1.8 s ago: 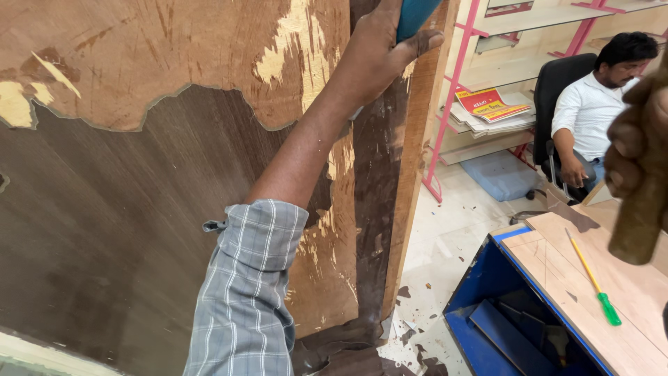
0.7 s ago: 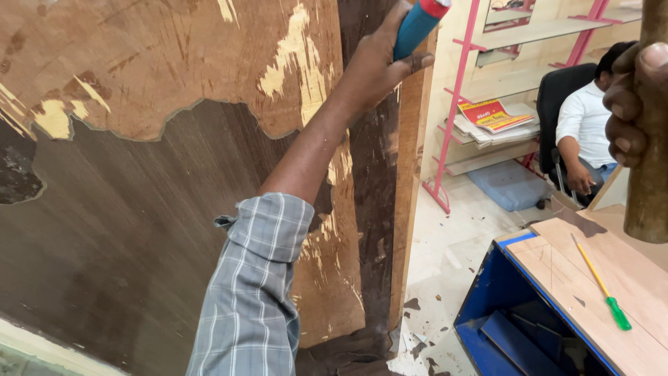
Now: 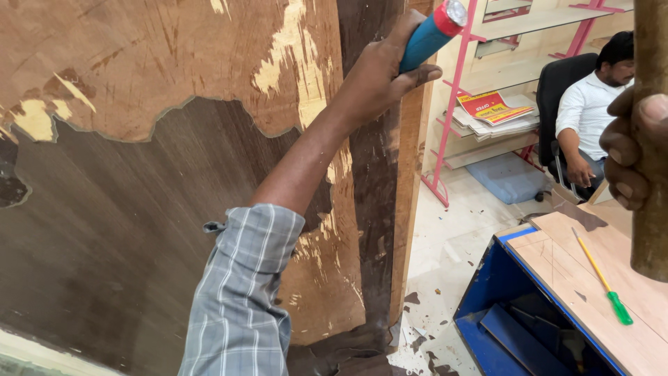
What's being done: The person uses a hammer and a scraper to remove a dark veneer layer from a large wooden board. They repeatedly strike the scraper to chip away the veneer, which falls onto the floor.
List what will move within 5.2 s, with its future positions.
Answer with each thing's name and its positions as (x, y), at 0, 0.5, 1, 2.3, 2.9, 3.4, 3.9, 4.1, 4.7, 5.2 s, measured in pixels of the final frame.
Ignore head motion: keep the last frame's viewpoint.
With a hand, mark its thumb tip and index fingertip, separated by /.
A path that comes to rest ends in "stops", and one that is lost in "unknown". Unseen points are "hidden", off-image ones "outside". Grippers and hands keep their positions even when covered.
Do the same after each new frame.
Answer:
scraper with blue and red handle: (403, 67) (409, 68) (412, 73) (407, 56) (396, 86) (390, 85) (405, 79) (409, 74) (404, 83) (405, 89)
ball-peen hammer with wooden handle: (653, 104) (575, 109) (578, 129) (576, 102) (589, 119) (602, 142) (594, 128) (572, 133) (588, 138) (565, 150)
left hand: (445, 73)/(426, 27) (445, 76)/(432, 13) (446, 76)/(438, 17) (433, 63)/(426, 7) (428, 96)/(419, 60) (421, 88)/(411, 48) (437, 85)/(427, 38) (439, 81)/(432, 26) (432, 91)/(422, 44) (435, 99)/(426, 55)
right hand: (646, 118)/(614, 119) (576, 141)/(559, 146) (575, 151)/(561, 160) (567, 117)/(558, 131) (580, 131)/(567, 142) (591, 156)/(576, 171) (587, 148)/(564, 154) (566, 151)/(549, 154) (588, 150)/(569, 157) (570, 172)/(565, 183)

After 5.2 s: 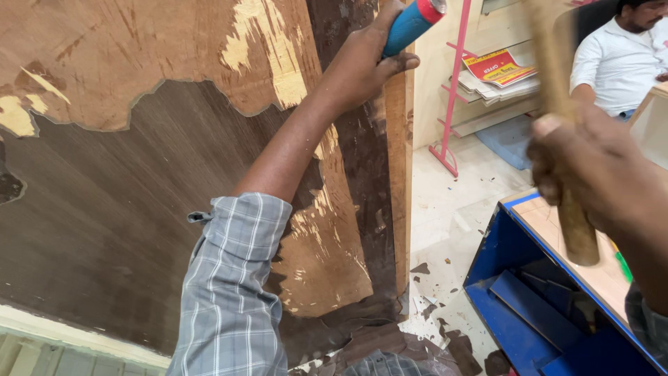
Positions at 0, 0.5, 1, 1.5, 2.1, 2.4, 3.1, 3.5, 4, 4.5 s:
scraper with blue and red handle: (387, 52) (289, 125) (270, 46) (247, 37) (269, 29) (275, 22) (260, 29) (245, 43) (243, 52) (237, 62)
ball-peen hammer with wooden handle: (556, 104) (551, 133) (480, 148) (460, 143) (460, 30) outside (544, 55) (540, 69) (466, 68) (304, 11)
left hand: (419, 61)/(406, 13) (335, 106)/(315, 113) (299, 35)/(285, 32) (271, 18)/(261, 48) (298, 12)/(295, 26) (298, 7)/(303, 18) (280, 8)/(282, 29) (264, 28)/(259, 34) (259, 32)/(251, 39) (246, 43)/(228, 37)
right hand: (561, 127)/(557, 139) (547, 185)/(537, 186) (484, 188)/(474, 194) (467, 184)/(460, 192) (455, 83)/(458, 80) (410, 12)/(435, 42) outside/(424, 29) outside/(416, 28) (330, 12)/(385, 43) (305, 28)/(353, 49)

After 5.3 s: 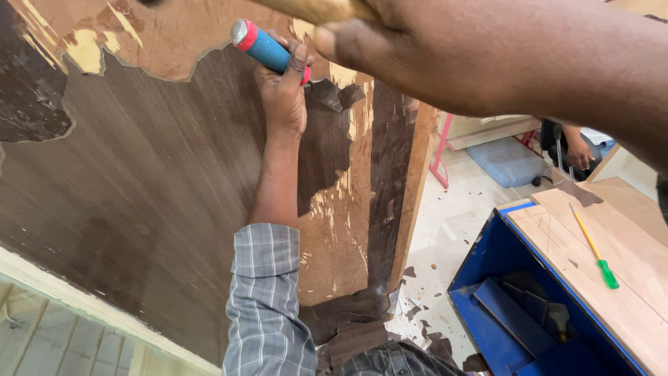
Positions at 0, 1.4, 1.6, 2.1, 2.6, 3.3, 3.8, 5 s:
scraper with blue and red handle: (292, 67) (282, 92) (267, 112) (289, 168) (280, 134) (330, 156) (327, 155) (353, 319)
ball-peen hammer with wooden handle: (318, 8) (315, 80) (381, 135) (434, 268) (418, 281) (407, 285) (410, 302) (442, 328)
left hand: (305, 50)/(285, 42) (285, 82)/(270, 72) (270, 103)/(260, 100) (280, 177)/(271, 172) (267, 129)/(259, 124) (339, 151)/(330, 146) (339, 142)/(326, 130) (361, 326)/(364, 310)
right hand: (346, 53)/(401, 63) (356, 121)/(385, 100) (436, 196)/(442, 172) (433, 284)/(438, 295) (412, 300)/(415, 309) (406, 311)/(408, 321) (408, 329)/(410, 333) (403, 355)/(404, 359)

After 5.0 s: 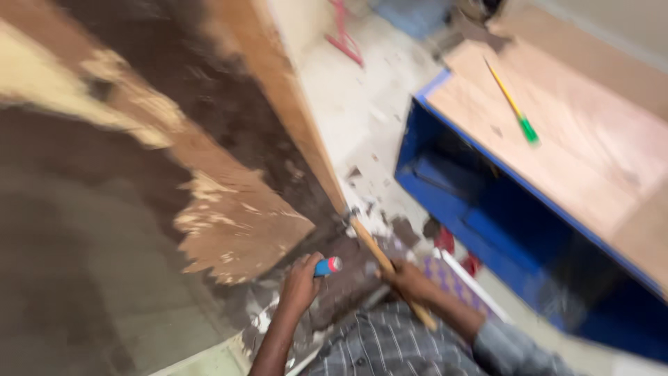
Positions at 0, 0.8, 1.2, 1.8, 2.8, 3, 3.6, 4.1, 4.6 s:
scraper with blue and red handle: (313, 269) (418, 233) (478, 170) (501, 105) (493, 112) (488, 117) (416, 191) (403, 251) (379, 263)
ball-peen hammer with wooden handle: (384, 262) (496, 225) (647, 128) outside outside outside outside (644, 111) outside
left hand: (324, 271)/(320, 255) (438, 249)/(441, 247) (500, 193)/(505, 195) (500, 128)/(502, 131) (499, 126)/(501, 124) (495, 130)/(496, 129) (421, 195)/(423, 195) (406, 252)/(414, 245) (392, 262)/(391, 257)
right hand: (375, 272)/(380, 270) (430, 275)/(431, 264) (553, 202)/(577, 187) (616, 175)/(625, 168) (637, 173)/(647, 173) (637, 174)/(646, 174) (665, 118)/(665, 114) (568, 145)/(579, 133) (544, 163)/(575, 137)

